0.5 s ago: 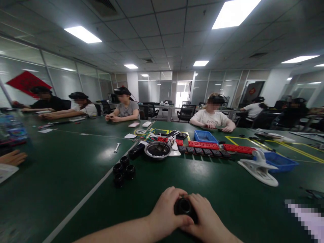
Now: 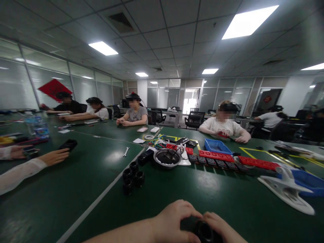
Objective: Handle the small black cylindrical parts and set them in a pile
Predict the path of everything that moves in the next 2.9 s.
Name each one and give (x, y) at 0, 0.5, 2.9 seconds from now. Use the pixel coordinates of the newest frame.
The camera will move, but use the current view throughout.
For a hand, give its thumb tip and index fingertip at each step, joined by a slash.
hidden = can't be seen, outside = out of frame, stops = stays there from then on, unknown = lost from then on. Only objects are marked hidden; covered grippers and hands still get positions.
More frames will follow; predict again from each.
left hand: outside/(205, 217) outside/(201, 225) outside/(203, 218)

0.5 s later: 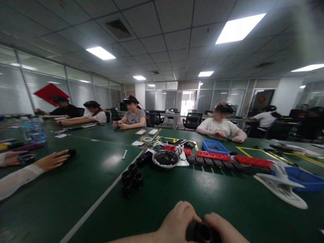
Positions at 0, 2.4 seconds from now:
black cylindrical part: (203, 234) (197, 227)
left hand: outside/(199, 222) outside/(201, 216)

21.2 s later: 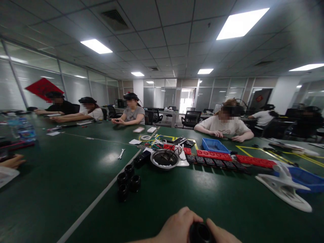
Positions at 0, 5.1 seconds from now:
left hand: outside/(202, 223) outside/(198, 214)

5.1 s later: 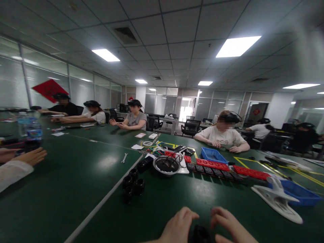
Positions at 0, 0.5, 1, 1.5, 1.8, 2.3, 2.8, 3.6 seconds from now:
left hand: outside/(197, 218) (189, 216)/(186, 200) (186, 225)/(183, 206) (187, 225)/(184, 205) (187, 223)/(184, 204) (187, 234)/(184, 207) (187, 234)/(184, 207) (189, 232)/(182, 207)
right hand: (212, 223)/(215, 231) (210, 218)/(215, 197) (207, 220)/(216, 204) (210, 220)/(221, 201) (208, 219)/(214, 204) (208, 219)/(211, 201) (207, 220)/(211, 202) (223, 213)/(219, 202)

